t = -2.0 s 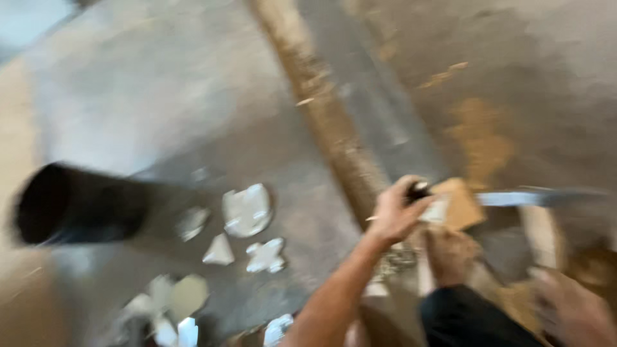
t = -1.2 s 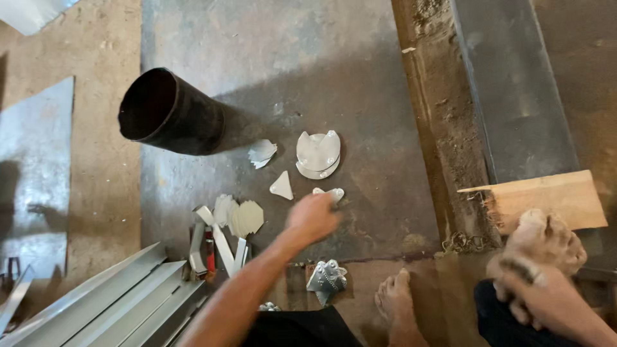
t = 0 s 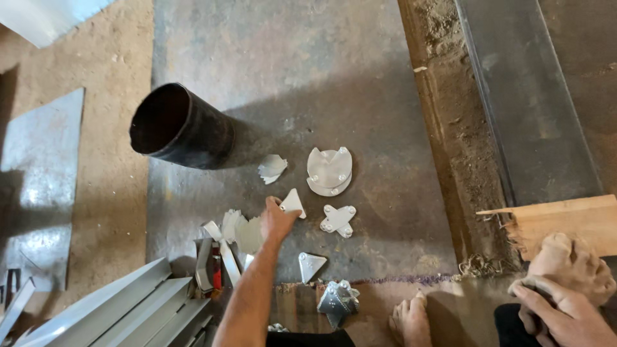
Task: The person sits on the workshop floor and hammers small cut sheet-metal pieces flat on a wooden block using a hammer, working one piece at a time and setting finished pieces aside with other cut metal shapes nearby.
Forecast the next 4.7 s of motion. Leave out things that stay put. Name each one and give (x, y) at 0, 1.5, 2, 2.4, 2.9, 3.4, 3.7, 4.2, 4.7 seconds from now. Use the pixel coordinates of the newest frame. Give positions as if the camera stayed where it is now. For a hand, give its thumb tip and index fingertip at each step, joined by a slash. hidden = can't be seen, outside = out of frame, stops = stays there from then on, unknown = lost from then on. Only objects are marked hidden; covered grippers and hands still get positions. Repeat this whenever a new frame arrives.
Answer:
triangular sheet-metal piece: (292, 203) (566, 249) (555, 202) (544, 212) (547, 211) (542, 211) (538, 208) (553, 211) (546, 211)
short steel punch: (540, 292) (602, 257) (589, 195) (576, 200) (583, 203) (589, 205) (587, 204) (581, 202) (484, 170)
stack of notched metal discs: (330, 171) (330, 171) (330, 171) (330, 171) (330, 171) (331, 171) (343, 134) (361, 121) (361, 121)
left hand: (302, 209)/(280, 199) (569, 274)/(555, 219) (537, 196)/(534, 185) (529, 205)/(521, 194) (532, 203)/(523, 189) (327, 177)/(311, 192) (328, 143)/(327, 149) (532, 198)/(526, 180) (482, 147)/(486, 162)
right hand: (517, 290)/(514, 289) (591, 259)/(586, 236) (575, 204)/(566, 203) (556, 205)/(563, 199) (555, 198)/(564, 194) (560, 205)/(569, 199) (561, 203)/(562, 197) stops

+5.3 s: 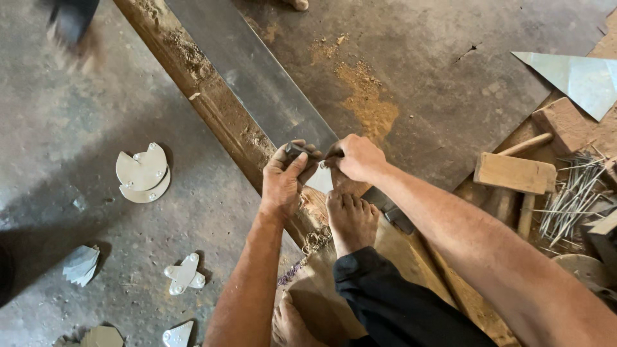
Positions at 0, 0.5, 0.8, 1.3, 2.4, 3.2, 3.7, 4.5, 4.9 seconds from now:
triangular sheet-metal piece: (321, 178) (324, 180) (324, 180) (324, 180) (318, 181) (295, 181) stops
metal hammer with wooden handle: (403, 226) (403, 226) (419, 226) (425, 194) (312, 125) (377, 168) (364, 168) (363, 181) (383, 185)
short steel punch: (297, 151) (305, 158) (314, 162) (311, 161) (296, 156) (317, 162) (316, 170) (317, 176) (323, 171)
left hand: (304, 155)/(303, 143) (317, 161)/(319, 149) (325, 165)/(325, 155) (320, 164)/(322, 155) (307, 156)/(308, 146) (325, 165)/(325, 154) (327, 169)/(326, 154) (328, 170)/(330, 160) (330, 174)/(330, 164)
right hand: (335, 163)/(327, 157) (344, 152)/(339, 147) (422, 236)/(429, 228) (426, 221)/(434, 227) (323, 161)/(328, 147) (398, 194)/(413, 194) (393, 202)/(409, 201) (388, 212)/(401, 210) (398, 212)/(406, 209)

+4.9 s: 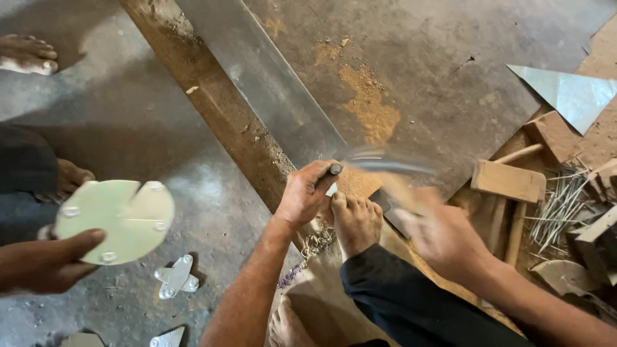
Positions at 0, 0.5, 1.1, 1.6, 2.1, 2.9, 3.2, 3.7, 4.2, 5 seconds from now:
metal hammer with wooden handle: (397, 188) (380, 186) (403, 179) (419, 184) (415, 184) (530, 175) (387, 191) (386, 201) (387, 198) (481, 225)
short steel punch: (330, 173) (327, 178) (327, 177) (328, 179) (311, 163) (326, 184) (324, 186) (325, 189) (325, 191) (333, 193)
left hand: (337, 176)/(337, 165) (338, 179)/(341, 164) (335, 181)/(335, 170) (337, 183)/(339, 172) (327, 170)/(330, 161) (335, 185)/(332, 173) (335, 188)/(333, 174) (337, 190)/(336, 177) (338, 193)/(337, 178) (340, 197)/(340, 187)
right hand: (408, 216)/(416, 213) (405, 217)/(413, 210) (419, 217)/(428, 213) (431, 222)/(434, 224) (423, 219)/(429, 217) (480, 223)/(479, 235) (418, 222)/(425, 225) (413, 228)/(423, 229) (419, 230)/(430, 226) (444, 234)/(439, 227)

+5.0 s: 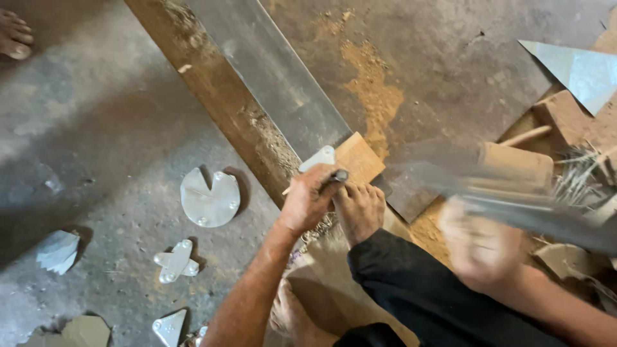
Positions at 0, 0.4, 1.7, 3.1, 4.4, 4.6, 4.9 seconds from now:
triangular sheet-metal piece: (320, 160) (320, 160) (341, 162) (349, 170) stops
metal hammer with wooden handle: (487, 212) (433, 199) (415, 196) (436, 215) (443, 162) (405, 152) (395, 160)
short steel punch: (334, 178) (292, 160) (275, 149) (337, 140) (347, 147) (340, 147) (343, 153)
left hand: (341, 183)/(341, 172) (308, 162)/(297, 153) (262, 126)/(265, 123) (347, 142)/(347, 130) (355, 147)/(354, 135) stops
right hand: (448, 222)/(443, 214) (434, 216)/(443, 234) (354, 148)/(353, 151) (421, 199)/(441, 188) (423, 172)/(432, 174) (418, 182)/(433, 183) (409, 185)/(423, 182)

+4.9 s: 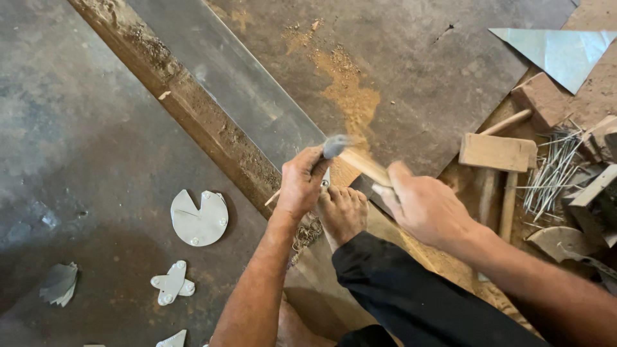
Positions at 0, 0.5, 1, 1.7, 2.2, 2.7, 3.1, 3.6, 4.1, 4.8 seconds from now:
metal hammer with wooden handle: (364, 165) (368, 167) (381, 166) (393, 178) (375, 177) (396, 181) (403, 175) (465, 169) (365, 185) (378, 166)
short steel punch: (318, 162) (316, 165) (320, 161) (324, 165) (319, 170) (326, 169) (325, 171) (326, 172) (312, 149) (311, 165)
left hand: (331, 157)/(329, 146) (329, 161)/(329, 148) (330, 164)/(331, 150) (332, 168)/(332, 160) (333, 172)/(333, 160) (334, 174)/(333, 162) (333, 176)/(333, 167) (331, 180)/(334, 169) (322, 153)/(325, 146) (319, 168)/(321, 155)
right hand: (382, 188)/(395, 183) (384, 191)/(398, 189) (401, 199)/(410, 200) (399, 193)/(401, 192) (393, 206)/(403, 209) (410, 214)/(412, 215) (412, 208)/(414, 211) (431, 197)/(429, 205) (380, 204)/(394, 200) (396, 193)/(403, 198)

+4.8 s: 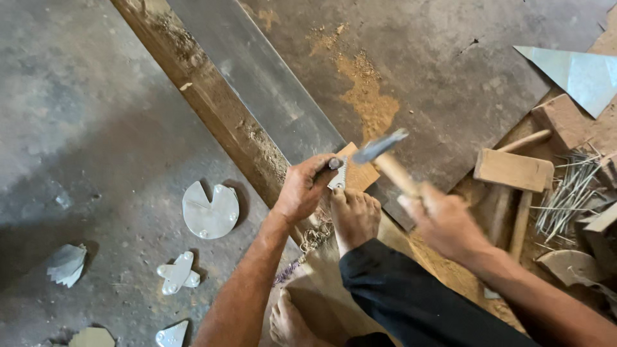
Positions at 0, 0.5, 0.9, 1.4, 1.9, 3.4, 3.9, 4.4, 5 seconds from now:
triangular sheet-metal piece: (337, 177) (337, 177) (337, 177) (337, 177) (337, 177) hidden hidden hidden (306, 194)
metal hammer with wooden handle: (395, 173) (382, 179) (382, 181) (413, 180) (396, 180) hidden hidden (426, 221) hidden
left hand: (336, 171)/(339, 158) (337, 171)/(338, 156) (338, 173)/(339, 159) (335, 175)/(337, 160) (335, 170)/(335, 158) (191, 305)/(189, 291) (174, 293)/(157, 293) (183, 276)/(162, 277) (295, 216)/(292, 216)
right hand: (411, 202)/(417, 208) (399, 210)/(409, 210) (394, 210)/(408, 213) (403, 211)/(410, 207) (405, 207)/(406, 203) unknown

